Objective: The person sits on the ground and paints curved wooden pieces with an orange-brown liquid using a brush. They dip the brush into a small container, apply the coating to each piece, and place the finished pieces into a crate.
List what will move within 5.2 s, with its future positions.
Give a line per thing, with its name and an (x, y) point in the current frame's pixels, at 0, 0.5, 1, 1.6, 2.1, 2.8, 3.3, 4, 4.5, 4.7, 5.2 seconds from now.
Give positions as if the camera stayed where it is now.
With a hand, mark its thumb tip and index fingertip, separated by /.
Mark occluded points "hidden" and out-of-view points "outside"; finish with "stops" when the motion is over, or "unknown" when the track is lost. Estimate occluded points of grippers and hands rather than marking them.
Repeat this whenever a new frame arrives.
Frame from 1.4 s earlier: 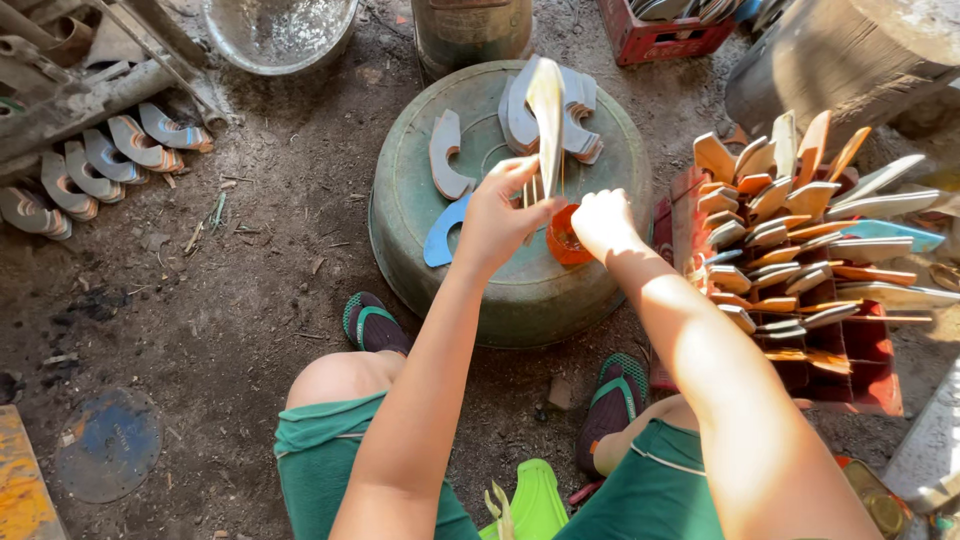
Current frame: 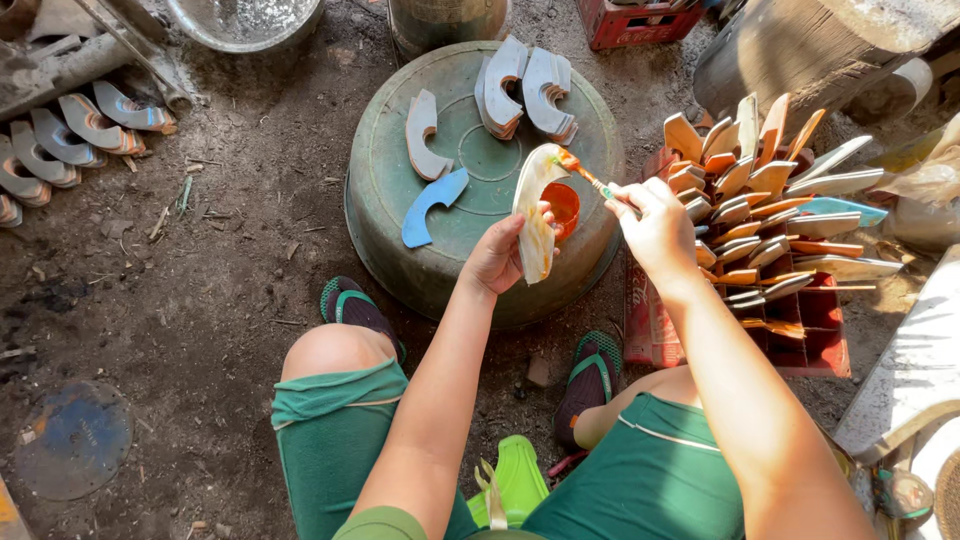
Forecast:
pale curved wooden piece: (531, 210) (525, 213) (527, 214) (518, 206) (518, 206) (522, 211) (517, 203) (524, 217) (521, 163) (537, 152) (729, 168)
glue-covered toothbrush: (591, 180) (577, 208) (582, 196) (589, 186) (570, 205) (583, 174) (601, 176) (605, 181) (577, 211) stops
left hand: (515, 220)/(543, 214) (513, 216)/(539, 210) (512, 218)/(539, 210) (500, 211)/(528, 202) (503, 210)/(529, 201) (507, 215)/(532, 209) (499, 214)/(528, 202) (504, 216)/(535, 210) (523, 198)/(533, 173) (539, 213)/(542, 180) (706, 230)/(711, 189)
right hand: (595, 217)/(599, 203) (588, 218)/(590, 202) (595, 210)/(594, 198) (603, 208)/(607, 197) (590, 221)/(591, 209) (596, 195)/(602, 188) (610, 203)/(615, 187) (623, 190)/(620, 179) (599, 211)/(603, 211) (565, 205)/(565, 207) (778, 210)/(785, 193)

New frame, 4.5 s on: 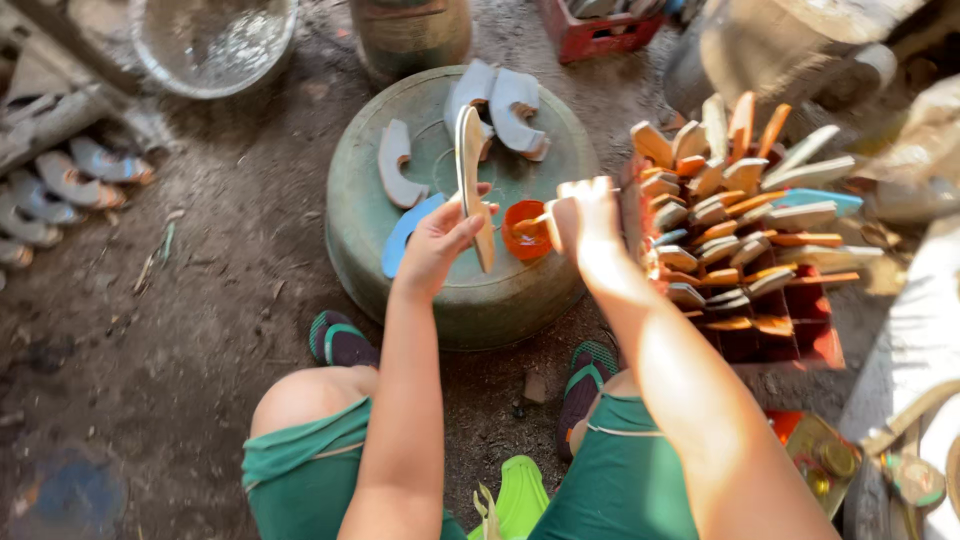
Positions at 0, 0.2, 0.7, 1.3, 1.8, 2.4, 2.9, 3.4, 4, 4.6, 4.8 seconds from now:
pale curved wooden piece: (473, 183) (482, 172) (661, 165) (832, 312) (818, 328) (792, 296) (777, 288) (797, 277) (805, 276) (788, 278) (787, 279)
glue-covered toothbrush: (540, 220) (543, 220) (553, 220) (566, 220) stops
left hand: (479, 216)/(487, 191) (492, 229)/(492, 197) (647, 226)/(649, 185) (869, 343)/(847, 321) (826, 345)/(798, 351) (841, 376)/(788, 369) (835, 370)/(786, 363) (833, 373)/(787, 361) (781, 379)/(761, 356) (781, 371)/(767, 346) (781, 370)/(760, 344)
right hand: (562, 218)/(567, 217) (530, 216)/(532, 218) (722, 197)/(728, 179) (855, 376)/(849, 366) (860, 366)/(867, 342) (827, 306)/(838, 290) (806, 294)/(839, 276) (800, 275)/(852, 266) (807, 266)/(848, 265) (783, 277)/(833, 271) (781, 275)/(824, 272)

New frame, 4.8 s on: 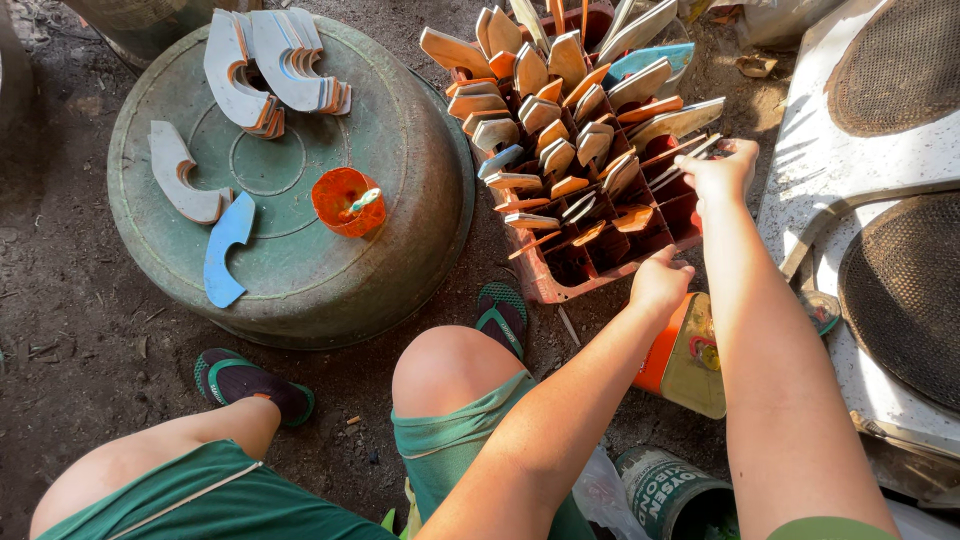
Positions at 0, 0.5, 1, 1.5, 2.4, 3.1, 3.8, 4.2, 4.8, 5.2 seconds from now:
left hand: (692, 269)/(670, 244) (699, 252)/(685, 223) (659, 183)/(663, 142) (633, 159)/(635, 159) (649, 150)/(652, 141) (662, 157)/(659, 155) (652, 162)/(656, 155) (668, 159)/(676, 142) (637, 189)/(643, 176) (619, 218)/(624, 207)
right hand: (678, 159)/(722, 142) (685, 166)/(705, 155) (685, 162)/(707, 150) (668, 160)/(684, 153) (675, 156)/(689, 144) (706, 138)/(716, 131) (708, 139)/(712, 143) (717, 138)/(715, 144) (674, 209)/(668, 203) (656, 190)/(661, 178)

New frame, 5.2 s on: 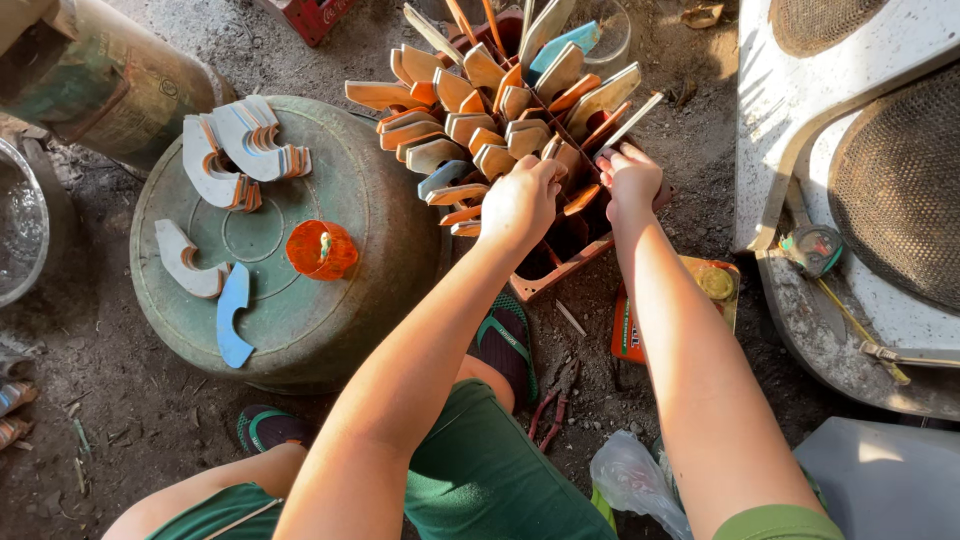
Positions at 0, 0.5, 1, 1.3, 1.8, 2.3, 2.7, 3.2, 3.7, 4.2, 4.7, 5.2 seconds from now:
glue-covered toothbrush: (326, 246) (326, 246) (326, 246) (326, 246) (326, 246) (326, 246) (326, 246) (326, 246) (320, 220) (259, 198) (247, 202) (240, 190)
orange Do-All contact cement can: (678, 307) (678, 307) (672, 304) (683, 292) (670, 296) (373, 376) (325, 350) (345, 326) (324, 305) (316, 290) (344, 273) (365, 258)
round gold can cap: (717, 282) (717, 282) (717, 282) (703, 261) (582, 235) (257, 337) (295, 240) (178, 190) hidden hidden hidden hidden
left hand: (558, 184)/(560, 174) (557, 193)/(560, 178) (587, 206)/(593, 185) (429, 163)/(430, 138) (382, 224)/(392, 190) (422, 272)/(415, 220) (355, 183)/(349, 153) (197, 167)/(198, 139) (389, 213)/(388, 189) (344, 177)/(335, 166) (320, 182)/(323, 173) (319, 172)/(324, 175)
right hand: (613, 155)/(617, 144) (631, 173)/(638, 161) (629, 329)/(737, 336) (663, 312)/(753, 321) (735, 329)/(772, 241) (517, 350)/(476, 222) (463, 301)/(416, 191) (447, 285)/(402, 186) (426, 271)/(387, 177) (405, 252)/(374, 159) (403, 218)/(384, 127) (407, 193)/(385, 110)

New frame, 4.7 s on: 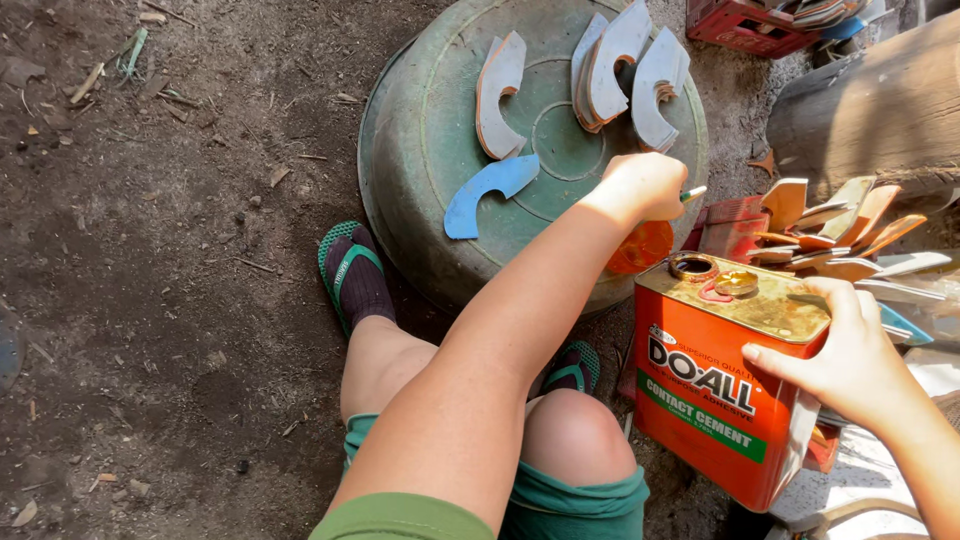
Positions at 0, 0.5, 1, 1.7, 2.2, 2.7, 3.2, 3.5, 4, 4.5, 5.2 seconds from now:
glue-covered toothbrush: (684, 197) (686, 176) (684, 165) (669, 176) (676, 162) (694, 179) (650, 208) (644, 204) (638, 199) (642, 204) (661, 183)
orange Do-All contact cement can: (723, 375) (731, 368) (748, 357) (743, 354) (728, 353) (715, 355) (709, 346) (701, 359) (708, 359) (693, 359) (696, 370)
left hand: (670, 205)/(669, 195) (670, 191)/(664, 194) (681, 181)/(671, 187) (677, 190)/(662, 174) (684, 169)/(670, 149) (697, 195)/(694, 186) (673, 214)/(677, 191) (668, 206)/(671, 185) (661, 199)/(661, 183) (661, 207)/(663, 185) (658, 194)/(659, 189)
right hand: (753, 356)/(816, 281) (761, 334)/(817, 263) (781, 334)/(846, 268) (770, 384)/(853, 349) (765, 378)/(838, 342) (748, 373)/(816, 326) (740, 362)/(809, 318) (726, 365)/(790, 310) (729, 375)/(794, 309) (714, 367)/(772, 305) (720, 397)/(787, 346)

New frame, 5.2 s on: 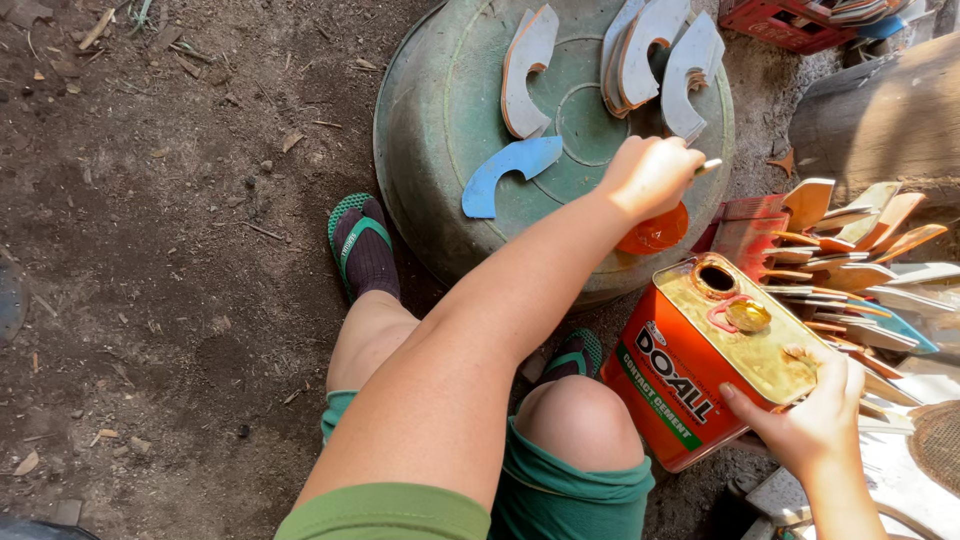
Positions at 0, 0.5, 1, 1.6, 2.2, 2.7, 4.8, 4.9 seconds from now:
glue-covered toothbrush: (698, 170) (701, 164) (676, 161) (675, 180) stops
orange Do-All contact cement can: (708, 363) (708, 365) (746, 427) (801, 446) (694, 389) outside outside outside
left hand: (686, 181)/(688, 176) (672, 180)/(695, 148) (646, 208)/(642, 151) (666, 215)/(627, 167) (667, 199)/(613, 176) (753, 321)/(761, 277) (497, 150)/(495, 142) (495, 173)/(491, 160)
right hand: (730, 391)/(804, 346) (717, 390)/(785, 328) (727, 465)/(818, 421) (806, 453)/(907, 426) (705, 378)/(767, 326) outside unknown

